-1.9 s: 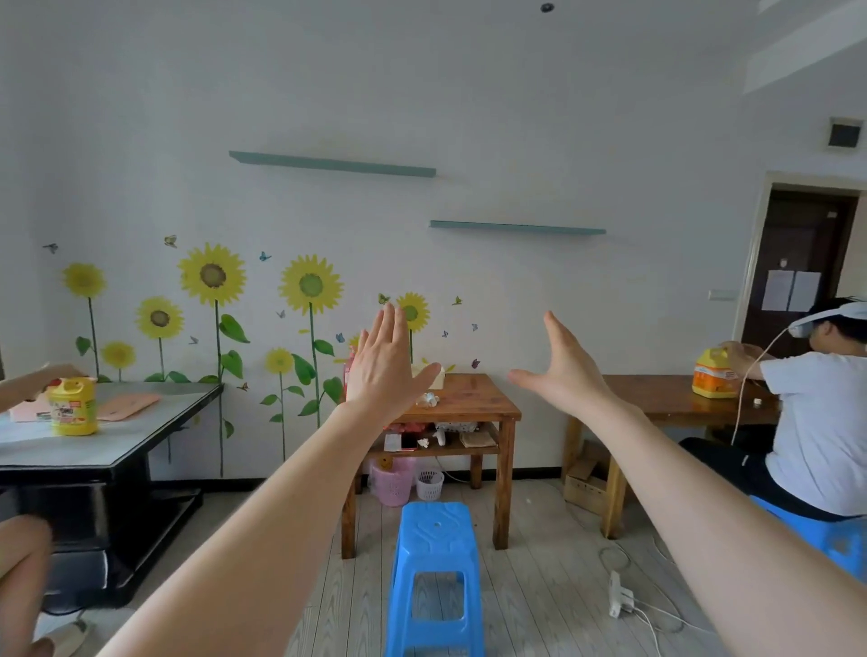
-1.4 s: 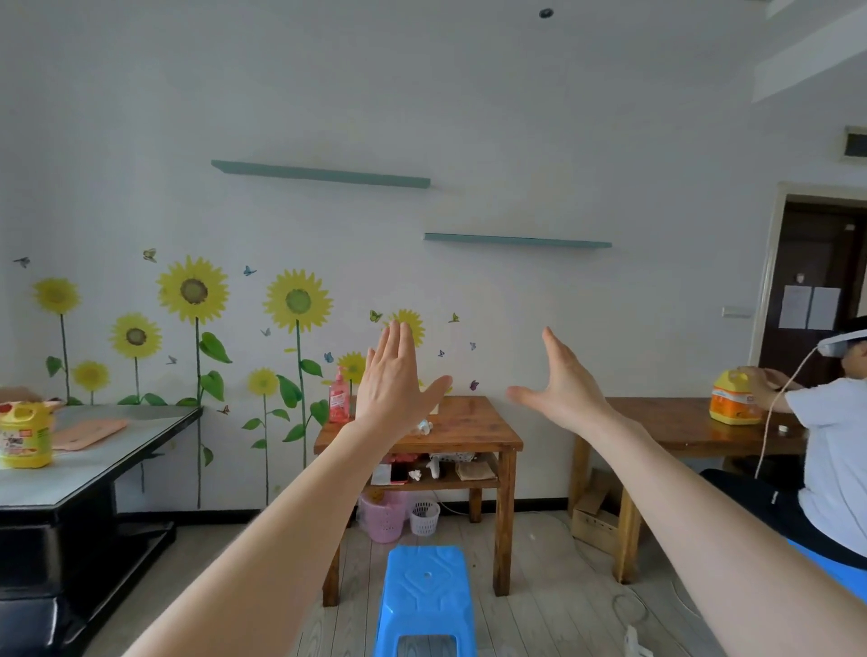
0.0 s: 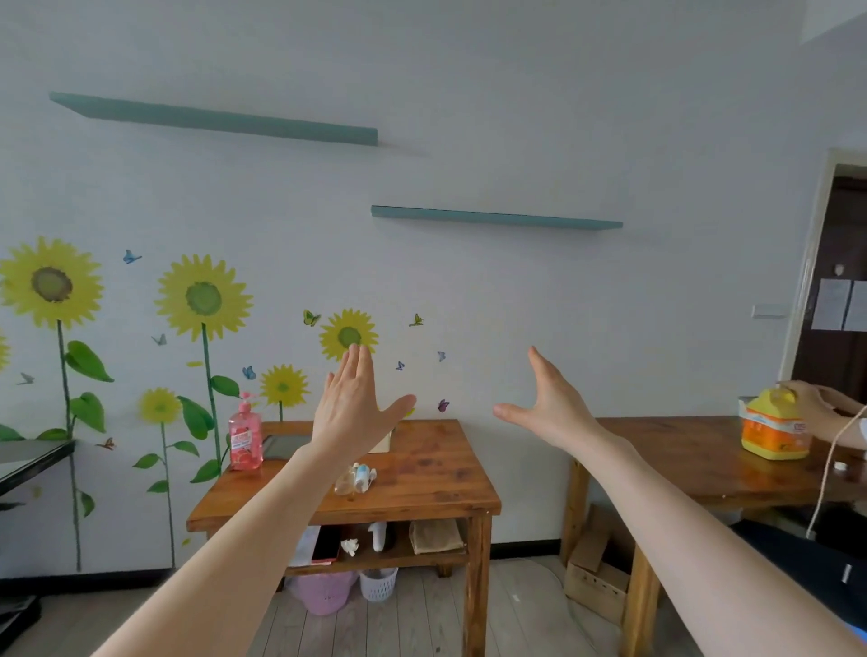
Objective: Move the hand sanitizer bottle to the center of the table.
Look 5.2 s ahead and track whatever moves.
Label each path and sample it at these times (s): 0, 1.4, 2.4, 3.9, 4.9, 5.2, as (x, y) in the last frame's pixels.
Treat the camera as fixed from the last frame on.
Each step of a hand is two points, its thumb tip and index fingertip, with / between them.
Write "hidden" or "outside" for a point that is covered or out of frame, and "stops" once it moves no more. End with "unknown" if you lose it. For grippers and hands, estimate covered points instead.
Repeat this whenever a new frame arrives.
left hand: (412, 388)/(360, 335) (447, 334)/(419, 309) (427, 326)/(403, 308) (354, 351)/(339, 340) (267, 380)/(240, 373) (258, 409)/(236, 409)
right hand: (490, 403)/(529, 341) (477, 344)/(493, 317) (436, 334)/(445, 314) (352, 355)/(364, 343) (265, 396)/(269, 384) (251, 417)/(255, 409)

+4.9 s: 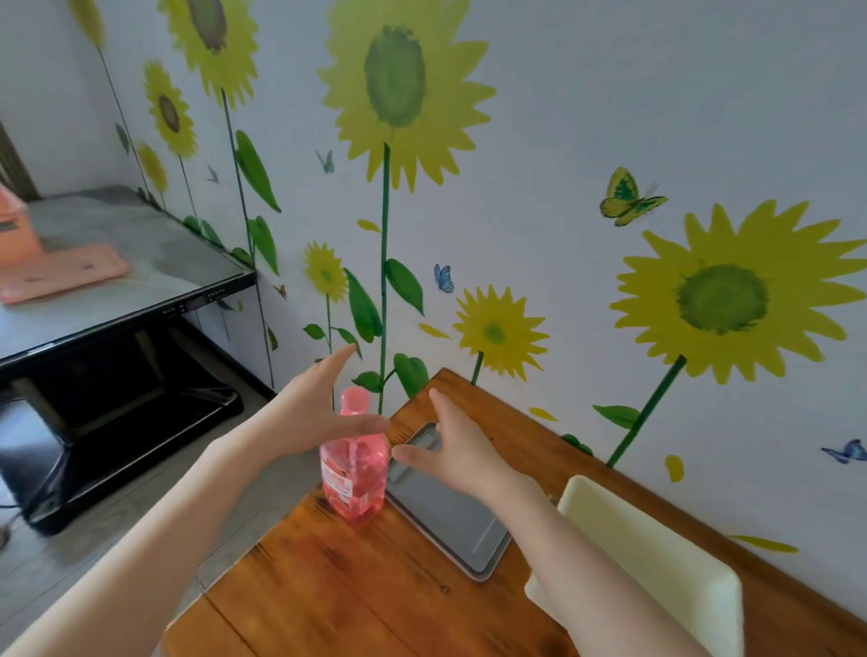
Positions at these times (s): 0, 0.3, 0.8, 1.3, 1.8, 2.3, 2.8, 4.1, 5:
pink pump bottle of hand sanitizer: (355, 465) (355, 465) (359, 466) (478, 441) (732, 544) outside outside outside outside
left hand: (392, 426)/(360, 337) (364, 463)/(341, 408) (353, 466)/(350, 410) (491, 434)/(483, 372) (829, 580)/(799, 488) outside outside outside outside
right hand: (386, 446)/(429, 382) (345, 471)/(388, 417) (359, 472)/(373, 457) (488, 448)/(506, 397) (788, 579)/(804, 492) outside outside outside outside

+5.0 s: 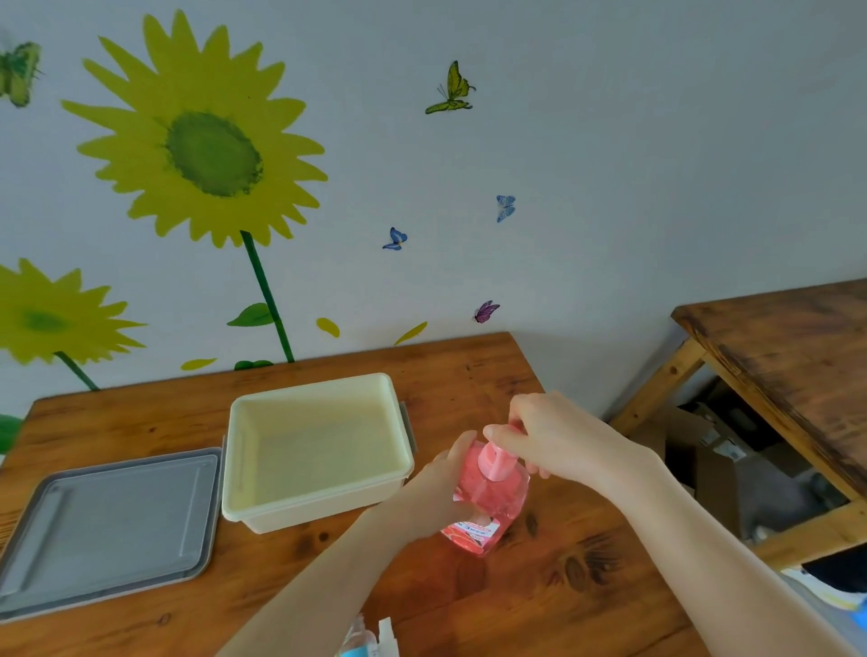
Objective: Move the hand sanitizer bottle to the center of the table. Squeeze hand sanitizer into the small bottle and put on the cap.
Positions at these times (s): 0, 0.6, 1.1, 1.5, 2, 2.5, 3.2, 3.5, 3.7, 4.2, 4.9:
small clear unlabeled bottle: hidden outside outside outside outside outside (411, 525) (449, 489) (461, 481) (456, 472) (458, 462)
left hand: (488, 515)/(479, 429) (429, 442)/(396, 376) (313, 461)/(278, 405) (311, 536)/(276, 481) (318, 626)/(280, 609) outside (448, 548)/(411, 521) (479, 517)/(458, 458) (498, 511)/(473, 445) (500, 497)/(452, 428) (480, 483)/(454, 458)
right hand: (481, 420)/(502, 430) (431, 370)/(442, 344) (311, 440)/(304, 433) (303, 524)/(296, 514) (328, 617)/(321, 594) outside/(299, 641) (443, 517)/(427, 507) (477, 388)/(458, 372) (458, 405)/(444, 395) (474, 378)/(456, 379) (455, 406)/(442, 409)

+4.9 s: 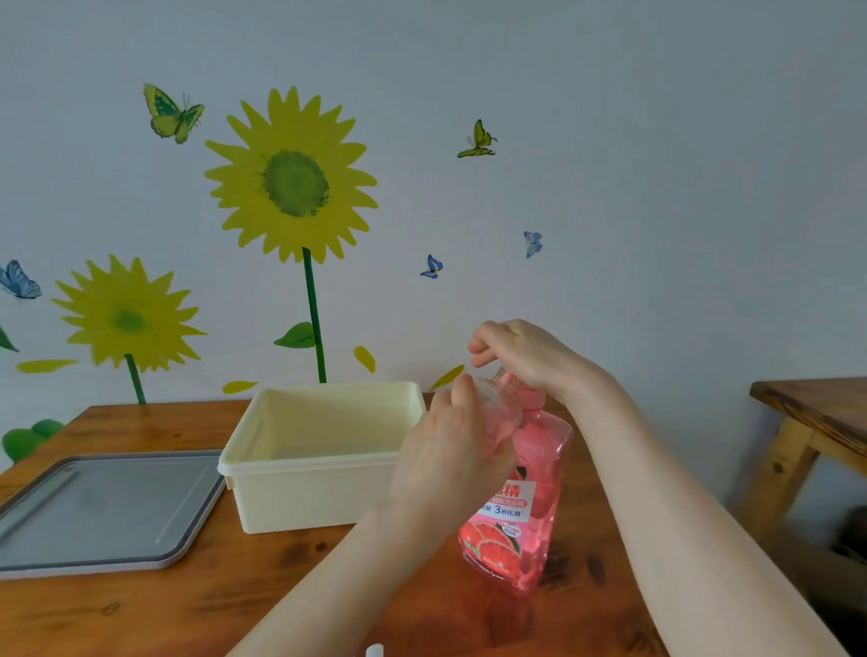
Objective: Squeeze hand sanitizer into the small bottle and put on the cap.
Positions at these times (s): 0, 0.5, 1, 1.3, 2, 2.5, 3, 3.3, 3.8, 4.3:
small clear unlabeled bottle: (485, 427) (487, 418) (477, 405) (481, 422) (472, 422) (472, 421) (471, 419) (473, 424) stops
left hand: (506, 419)/(475, 389) (518, 406)/(477, 382) (524, 396)/(463, 337) (515, 412)/(472, 387) (512, 417)/(472, 380) (512, 417)/(470, 379) (514, 413)/(470, 372) (510, 415)/(471, 375) (507, 413)/(470, 381) (507, 419)/(470, 384)
right hand: (475, 329)/(465, 354) (481, 303)/(482, 348) (464, 287)/(464, 332) (469, 302)/(455, 342) (475, 314)/(453, 354) (485, 318)/(456, 350) (483, 317)/(455, 351) (489, 317)/(458, 352) stops

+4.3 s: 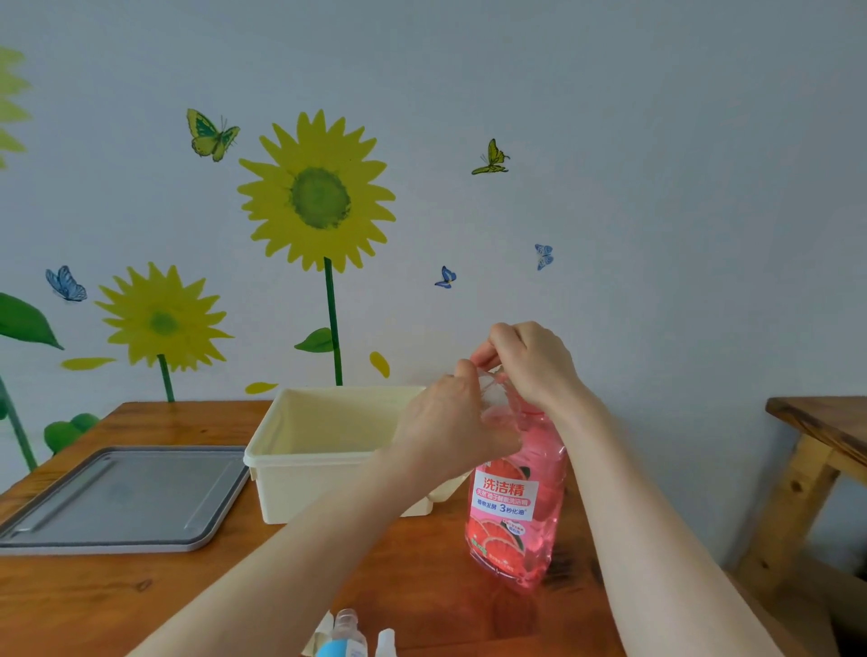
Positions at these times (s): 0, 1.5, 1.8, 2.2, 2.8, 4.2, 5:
left hand: (513, 421)/(478, 387) (513, 420)/(478, 381) (519, 408)/(478, 369) (515, 420)/(476, 381) (515, 410)/(477, 374) (513, 424)/(476, 389) (515, 421)/(478, 388)

